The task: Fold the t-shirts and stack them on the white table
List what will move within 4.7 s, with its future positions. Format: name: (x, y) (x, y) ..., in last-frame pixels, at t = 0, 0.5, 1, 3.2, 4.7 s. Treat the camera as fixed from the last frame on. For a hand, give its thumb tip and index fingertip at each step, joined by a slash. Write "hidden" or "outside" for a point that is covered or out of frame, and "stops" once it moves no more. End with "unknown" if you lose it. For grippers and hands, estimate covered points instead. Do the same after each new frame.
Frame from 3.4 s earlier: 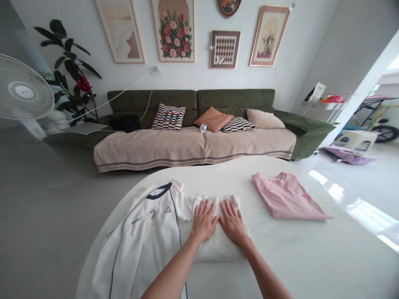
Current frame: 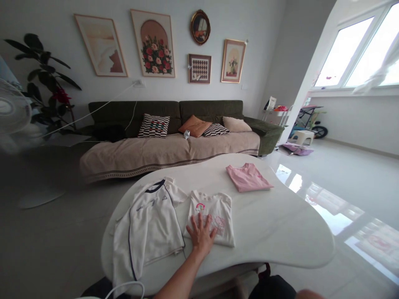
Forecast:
white t-shirt with pink print: (211, 218) (211, 218) (211, 218) (250, 172) (256, 192)
left hand: (215, 230)/(210, 217) (216, 230)/(210, 217) (210, 228)/(207, 216) (241, 176)/(236, 172) (178, 251)/(181, 236)

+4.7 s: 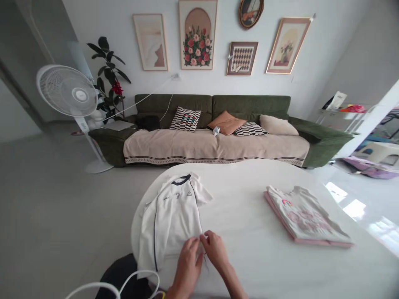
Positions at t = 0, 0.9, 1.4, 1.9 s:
white number 7 jersey with navy trim: (175, 218) (205, 210) (278, 216) outside
left hand: (199, 255)/(204, 240) (200, 165)/(203, 157) (195, 159)/(200, 141) (220, 187)/(214, 191)
right hand: (205, 236)/(204, 239) (218, 213)/(216, 209) (386, 129)/(366, 128) (358, 155)/(368, 167)

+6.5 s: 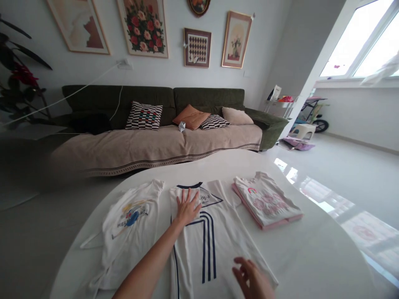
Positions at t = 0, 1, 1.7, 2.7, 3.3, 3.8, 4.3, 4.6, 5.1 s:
white number 7 jersey with navy trim: (209, 239) (203, 239) (200, 246) (198, 239) (198, 239) (199, 243) (205, 283) (205, 244) (202, 238)
right hand: (236, 268)/(231, 265) (238, 283)/(226, 273) outside/(216, 272) (208, 250)/(209, 230) (222, 283)/(219, 258) outside/(224, 290) outside (224, 224)/(217, 219) (217, 210)/(212, 205)

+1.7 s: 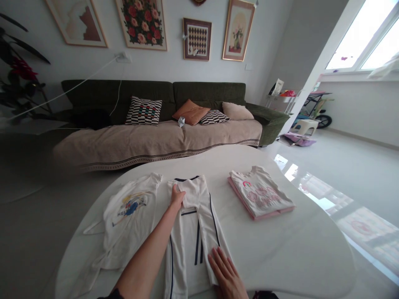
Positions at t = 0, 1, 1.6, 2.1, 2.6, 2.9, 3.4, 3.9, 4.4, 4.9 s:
white number 7 jersey with navy trim: (195, 234) (193, 228) (193, 228) (194, 232) (196, 265) (198, 232) (197, 227) (194, 227) (192, 207) (196, 216)
left hand: (187, 191)/(179, 182) (205, 193)/(199, 182) (201, 227)/(194, 209) outside/(188, 280) outside (173, 219)/(179, 213) (174, 205)/(177, 200) (185, 210)/(185, 200) (175, 192)/(174, 189) (189, 243)/(192, 236)
right hand: (223, 284)/(208, 257) (201, 238)/(203, 219) (213, 267)/(211, 245) (227, 298)/(214, 271) outside (216, 214)/(210, 210) (211, 201)/(207, 197) (202, 208)/(202, 198) (213, 188)/(211, 186) (230, 232)/(216, 218)

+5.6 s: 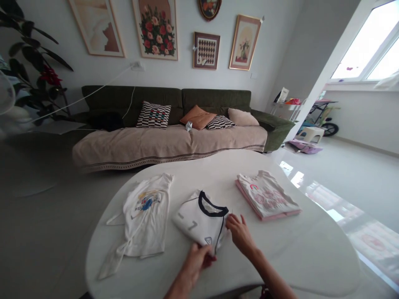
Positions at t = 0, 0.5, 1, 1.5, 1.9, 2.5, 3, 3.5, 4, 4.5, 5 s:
white number 7 jersey with navy trim: (201, 221) (211, 252) (214, 252) (211, 250) (209, 244) (209, 242) (243, 215) (271, 194) stops
white t-shirt with blue and yellow print: (145, 214) (145, 214) (145, 214) (145, 214) (145, 214) (145, 214) (145, 214) (145, 214) (145, 214) (145, 214) (147, 224)
left hand: (211, 246)/(211, 247) (184, 233)/(182, 228) (184, 221)/(182, 219) (187, 219)/(188, 212) (207, 241)/(198, 219) (189, 241)/(185, 233) (227, 212)/(219, 200) (259, 193)/(249, 186) (270, 208)/(251, 184) (217, 222)/(213, 208) (169, 240)/(174, 242)
right hand: (234, 228)/(226, 231) (234, 232)/(235, 235) (234, 227)/(235, 228) (226, 216)/(224, 207) (218, 219)/(219, 206) (235, 239)/(235, 236) (261, 207)/(260, 203) (284, 185)/(283, 184) (266, 192)/(270, 184) (254, 194)/(254, 189) (178, 264)/(177, 247)

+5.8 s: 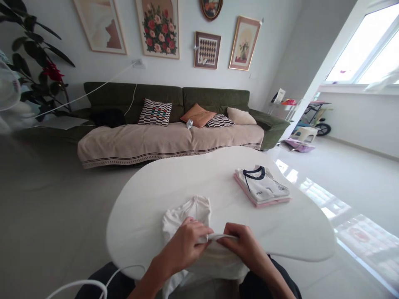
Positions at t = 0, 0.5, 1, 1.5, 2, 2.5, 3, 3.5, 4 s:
white t-shirt with blue and yellow print: (195, 228) (255, 268) (218, 152) (205, 206) (208, 213) (209, 204) (203, 197) stops
left hand: (210, 242)/(220, 237) (185, 246)/(180, 244) (186, 153)/(186, 149) (164, 239)/(173, 236) (188, 213)/(189, 209) (185, 195)/(177, 187) (191, 184)/(186, 177) (194, 181)/(190, 173) (198, 191)/(194, 183)
right hand: (223, 239)/(220, 232) (308, 259)/(303, 253) (265, 151)/(258, 146) (250, 225)/(242, 219) (237, 215)/(235, 213) (235, 188)/(238, 181) (209, 181)/(209, 175) (204, 178)/(207, 171) (213, 205)/(218, 194)

